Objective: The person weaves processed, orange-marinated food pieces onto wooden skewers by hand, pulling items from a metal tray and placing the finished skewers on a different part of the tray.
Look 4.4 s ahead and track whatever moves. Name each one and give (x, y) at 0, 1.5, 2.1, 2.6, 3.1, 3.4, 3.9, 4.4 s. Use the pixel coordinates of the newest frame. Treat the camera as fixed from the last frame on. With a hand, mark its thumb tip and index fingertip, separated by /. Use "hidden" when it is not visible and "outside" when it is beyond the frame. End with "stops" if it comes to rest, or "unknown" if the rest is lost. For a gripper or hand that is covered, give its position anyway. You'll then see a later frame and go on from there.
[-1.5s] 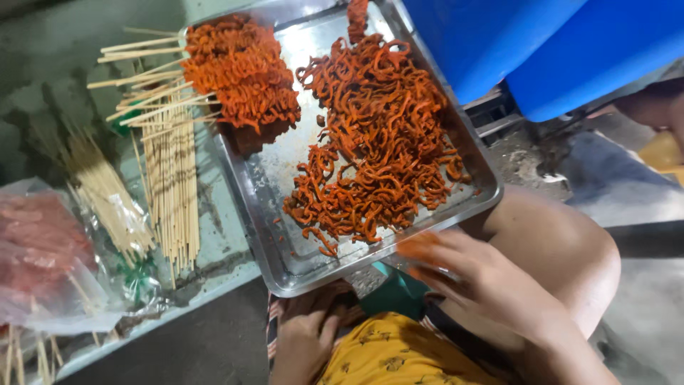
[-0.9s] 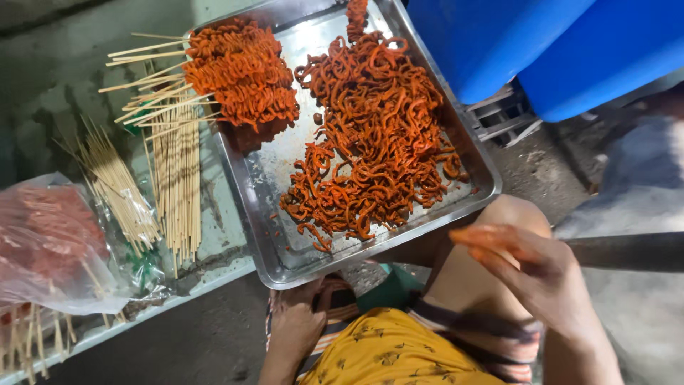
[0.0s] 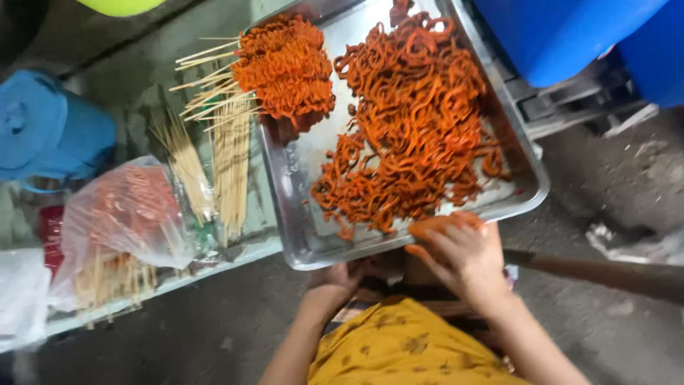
bare wooden skewer: hidden hidden (237, 159) (232, 151) (224, 148) (222, 145) (221, 147) (230, 154)
left hand: (368, 256)/(358, 231) (253, 174)/(251, 173) (253, 197)/(249, 186) (254, 183)/(253, 177) (255, 187)/(254, 180) (254, 187)/(252, 181) (254, 188)/(250, 181) (252, 198)/(254, 191)
right hand: (414, 246)/(416, 228) (416, 242)/(418, 227) (408, 250)/(415, 242) (361, 191)/(359, 175) (292, 123)/(298, 110) (299, 115)/(303, 107) (303, 112)/(304, 108) (323, 149)/(316, 145)

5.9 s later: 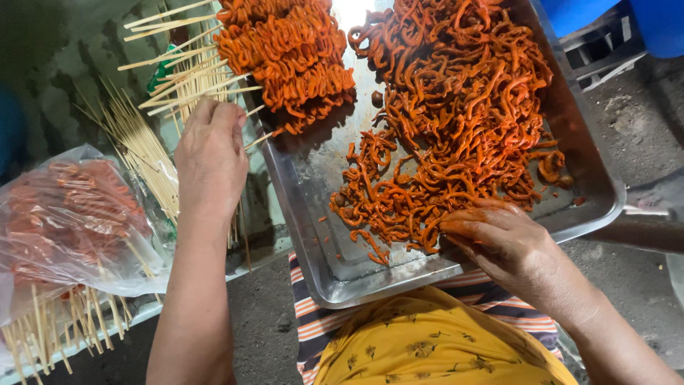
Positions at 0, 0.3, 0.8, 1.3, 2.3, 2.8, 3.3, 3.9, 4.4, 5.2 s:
skewer thickly woven with orange food: (307, 84) (307, 86) (334, 102) (396, 124) (407, 149) (406, 164) (402, 161) (404, 172) (404, 166) (413, 189)
skewer woven with orange food: (316, 111) (316, 111) (332, 132) (324, 132) stops
left hand: (238, 120)/(236, 117) (232, 123)/(233, 123) (261, 146)/(261, 138) (301, 205)/(301, 187) (330, 221)/(329, 209) (337, 229)/(333, 219) (333, 227)/(330, 218) (345, 236)/(340, 225) (335, 237)/(328, 229) (360, 250)/(358, 236)
right hand: (460, 250)/(453, 223) (463, 251)/(452, 225) (454, 255)/(447, 228) (432, 206)/(432, 182) (388, 198)/(379, 194) (388, 207)/(378, 199) (385, 211)/(370, 210) (403, 218)/(392, 224) (419, 212)/(401, 202) (414, 197)/(408, 190)

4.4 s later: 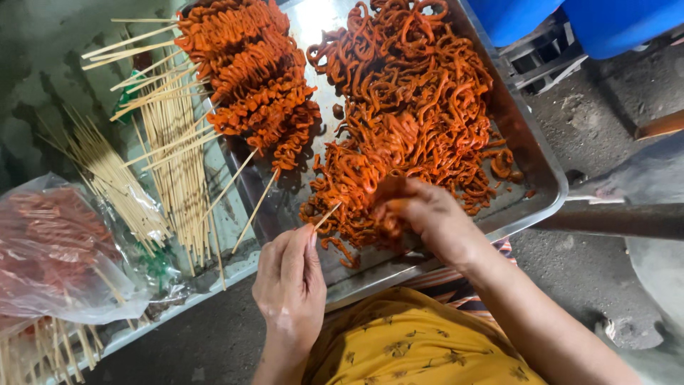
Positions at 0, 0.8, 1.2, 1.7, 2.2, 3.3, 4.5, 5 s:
skewer thickly woven with orange food: (372, 165) (382, 185) (380, 190) (379, 191) (379, 190) (383, 188) (387, 191) (367, 180)
left hand: (313, 235)/(306, 227) (338, 245)/(335, 232) (335, 250)/(330, 238) (334, 249)/(329, 238) (336, 249)/(331, 237) (339, 250)/(335, 237) (345, 245)/(338, 238) (327, 240)/(322, 229)
right hand: (391, 207)/(374, 199) (384, 192)/(379, 187) (409, 181)/(401, 167) (405, 176)/(400, 162) (402, 177)/(394, 158) (377, 205)/(370, 193) (359, 232)/(355, 207) (377, 238)/(367, 214)

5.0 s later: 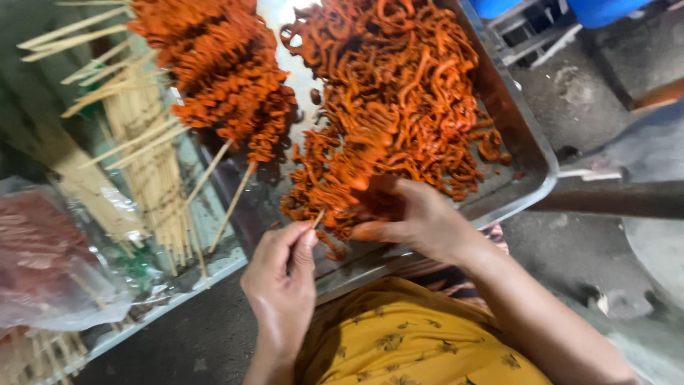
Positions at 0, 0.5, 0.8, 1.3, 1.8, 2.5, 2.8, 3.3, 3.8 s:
skewer thickly woven with orange food: (351, 169) (277, 127) (247, 117) (255, 103) (246, 112) (213, 57) (223, 57) stops
skewer woven with orange food: (270, 128) (270, 128) (270, 128) (289, 130) (272, 114) (257, 109) (257, 109) (253, 109) (262, 119)
skewer woven with orange food: (251, 112) (251, 112) (251, 110) (251, 106) (252, 103) (240, 96) stops
left hand: (311, 234)/(306, 223) (251, 208)/(254, 196) (221, 198)/(215, 188) (248, 198)/(247, 168) (214, 175)/(220, 165) (163, 111)/(160, 96) (193, 126)/(150, 88) (170, 139)/(172, 139) (222, 161)/(215, 154)
right hand: (364, 229)/(353, 205) (438, 211)/(429, 196) (433, 205)/(426, 187) (427, 216)/(423, 195) (426, 218)/(421, 196) (423, 220)/(418, 198) stops

